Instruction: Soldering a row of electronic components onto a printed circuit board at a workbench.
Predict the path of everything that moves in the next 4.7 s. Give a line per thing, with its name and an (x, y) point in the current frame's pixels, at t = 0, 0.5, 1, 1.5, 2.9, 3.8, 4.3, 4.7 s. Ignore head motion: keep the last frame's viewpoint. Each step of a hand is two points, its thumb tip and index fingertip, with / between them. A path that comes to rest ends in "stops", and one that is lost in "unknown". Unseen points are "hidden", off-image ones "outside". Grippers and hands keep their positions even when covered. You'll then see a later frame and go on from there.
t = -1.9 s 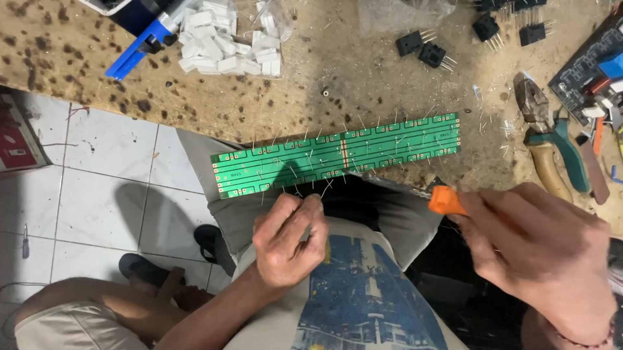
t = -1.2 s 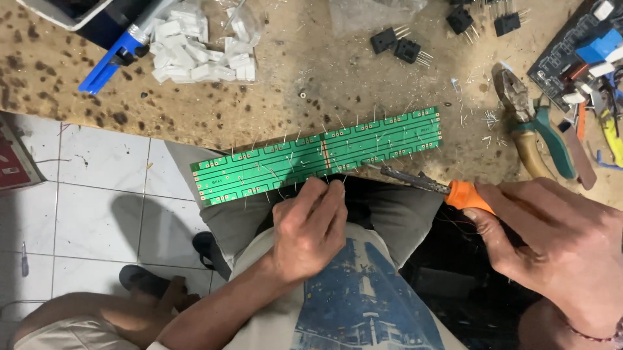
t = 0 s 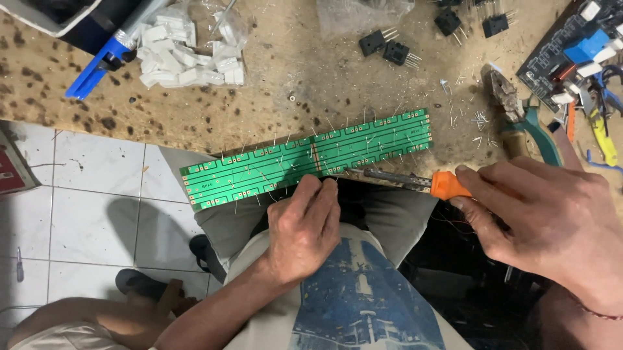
orange-handled soldering iron: (441, 185) (440, 185) (441, 184) (441, 186) (441, 186) (440, 186) (466, 180) (394, 214)
thin solder wire: (336, 177) (337, 177) (339, 175) (328, 213) (331, 187) (333, 186) (318, 218) (340, 244)
left hand: (328, 190)/(335, 186) (329, 189)/(336, 187) (329, 189)/(339, 189) (321, 227)/(328, 212) (327, 187)/(325, 179) (328, 190)/(328, 181) (310, 221)/(304, 217) (337, 258)/(332, 236)
right hand: (462, 200)/(463, 183) (465, 206)/(464, 180) (466, 205)/(466, 183) (467, 208)/(465, 181) (467, 207)/(461, 179) (477, 220)/(462, 190) (487, 203)/(498, 183) (348, 242)/(359, 250)

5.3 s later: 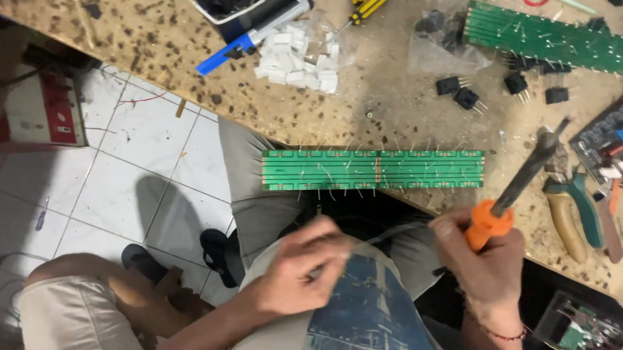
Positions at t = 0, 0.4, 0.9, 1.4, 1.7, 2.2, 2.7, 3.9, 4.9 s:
orange-handled soldering iron: (494, 214) (536, 212) (519, 226) (514, 235) (477, 221) (463, 208) (445, 196) (402, 219) (397, 222)
thin solder wire: (375, 236) (221, 152) (287, 152) (342, 155) (317, 169) (330, 178) (338, 169) stops
long green circuit board: (374, 169) (374, 169) (390, 173) (438, 168) (428, 164) stops
left hand: (341, 252)/(350, 255) (222, 172)/(229, 175) (286, 183)/(287, 178) (343, 169)/(348, 169) (308, 182)/(317, 188) (316, 193)/(321, 184) (322, 187)/(328, 177) (323, 182)/(331, 172) (325, 179)/(331, 171)
right hand: (442, 219)/(436, 223) (481, 217)/(475, 222) (475, 229)/(470, 231) (475, 238)/(472, 233) (477, 241)/(483, 229) (473, 231)/(483, 209) (458, 214)/(460, 189) (408, 254)/(411, 220) (406, 257)/(406, 226)

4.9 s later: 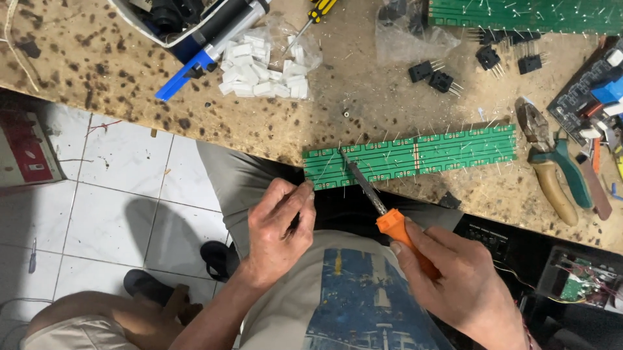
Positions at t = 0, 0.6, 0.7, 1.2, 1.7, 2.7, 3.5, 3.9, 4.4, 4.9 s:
orange-handled soldering iron: (389, 221) (388, 222) (388, 222) (402, 220) (411, 221) (407, 217) (407, 217) (415, 218) (404, 219) (404, 219)
thin solder wire: (320, 177) (320, 174) (320, 174) (318, 176) (339, 172) (342, 166) stops
left hand: (309, 192)/(314, 184) (308, 190)/(315, 183) (308, 189)/(315, 183) (306, 191)/(311, 185) (324, 189)/(333, 184) (322, 184)/(335, 177) (326, 184)/(338, 174) (326, 184)/(338, 175) (327, 182)/(336, 177) (327, 180)/(331, 183)
right hand: (403, 255)/(399, 223) (399, 256)/(399, 225) (398, 254)/(400, 224) (411, 254)/(413, 225) (427, 257)/(428, 225) (420, 249)/(417, 218) (417, 250)/(415, 215) (427, 248)/(424, 223) (416, 254)/(418, 222) (408, 262)/(420, 222)

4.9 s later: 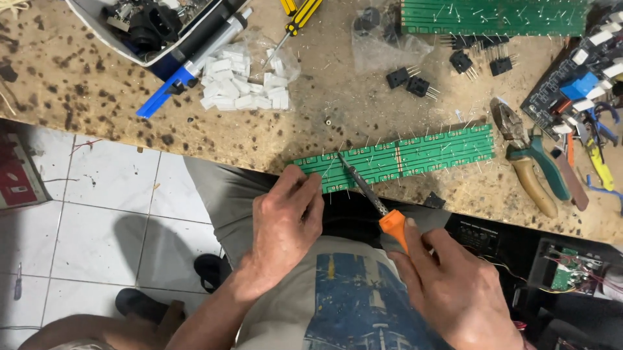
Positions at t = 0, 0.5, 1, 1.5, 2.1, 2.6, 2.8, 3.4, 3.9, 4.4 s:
orange-handled soldering iron: (391, 221) (399, 215) (409, 215) (401, 214) (402, 214) (403, 213) (403, 213) (428, 209) (440, 205) (423, 206)
thin solder wire: (326, 171) (325, 172) (330, 171) (331, 169) (331, 168) (331, 168) (325, 173) (327, 178) (342, 172) (343, 161)
left hand: (313, 187)/(316, 190) (309, 190)/(315, 190) (315, 189)/(322, 186) (316, 185)/(323, 182) (316, 185)/(324, 181) (315, 185)/(323, 182) (312, 187)/(320, 181) (315, 197)/(322, 188) (323, 191)/(337, 179) (332, 176)/(337, 167)
right hand: (397, 263)/(406, 223) (413, 255)/(409, 220) (427, 249)/(424, 218) (420, 244)/(415, 214) (419, 247)/(414, 213) (420, 247)/(417, 213) (422, 246)/(412, 212) (446, 245)/(446, 218) (463, 230)/(459, 206) (439, 232)/(442, 204)

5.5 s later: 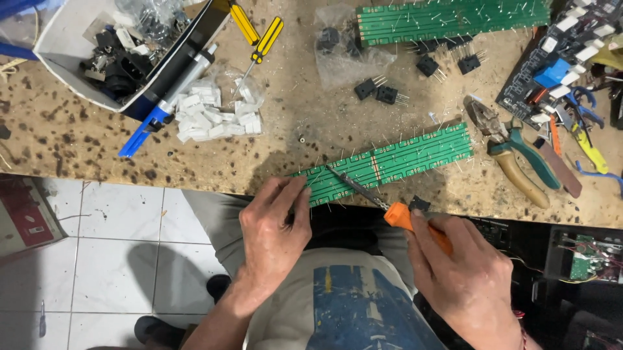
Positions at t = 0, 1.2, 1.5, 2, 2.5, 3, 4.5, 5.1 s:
orange-handled soldering iron: (396, 214) (401, 215) (415, 210) (414, 212) (402, 227) (389, 234) (416, 166) (415, 198)
thin solder wire: (312, 175) (306, 184) (315, 181) (317, 185) (299, 207) (289, 210) (304, 188) (300, 200)
left hand: (304, 189)/(307, 179) (296, 194)/(299, 185) (307, 190)/(308, 182) (308, 193)/(310, 188) (291, 216)/(289, 209) (281, 218)/(280, 211) (303, 199)/(289, 173) (299, 206)/(281, 178)
right hand: (409, 238)/(414, 215) (415, 236)/(416, 217) (434, 233)/(435, 216) (433, 232)/(432, 214) (422, 250)/(421, 227) (410, 258)/(407, 233) (420, 182)/(426, 175) (423, 216)/(431, 202)

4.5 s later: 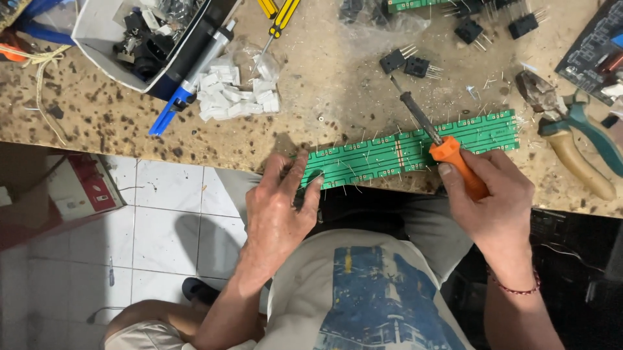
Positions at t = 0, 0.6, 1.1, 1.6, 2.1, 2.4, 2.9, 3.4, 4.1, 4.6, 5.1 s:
orange-handled soldering iron: (445, 149) (439, 184) (406, 214) (403, 214) (398, 214) (398, 215) (396, 219) (417, 218) (396, 221) (387, 227) (380, 228)
thin solder wire: (320, 170) (314, 182) (303, 196) (301, 191) (302, 190) (303, 190) (305, 189) (297, 195) (293, 186) stops
left hand: (319, 180)/(306, 154) (313, 188)/(295, 160) (292, 210)/(295, 202) (291, 204)/(294, 196) (290, 203)/(294, 196) (293, 203)/(297, 196) (296, 200)/(300, 192) (282, 208)/(291, 197) (283, 190)/(287, 184) stops
right hand: (448, 166)/(456, 158) (447, 204)/(457, 189) (425, 230)/(425, 211) (421, 231)/(420, 212) (416, 231)/(414, 216) (412, 232)/(412, 218) (414, 235)/(412, 224) (432, 235)/(435, 223) (415, 244)/(415, 218) (404, 258)/(408, 227) (392, 259)/(400, 225)

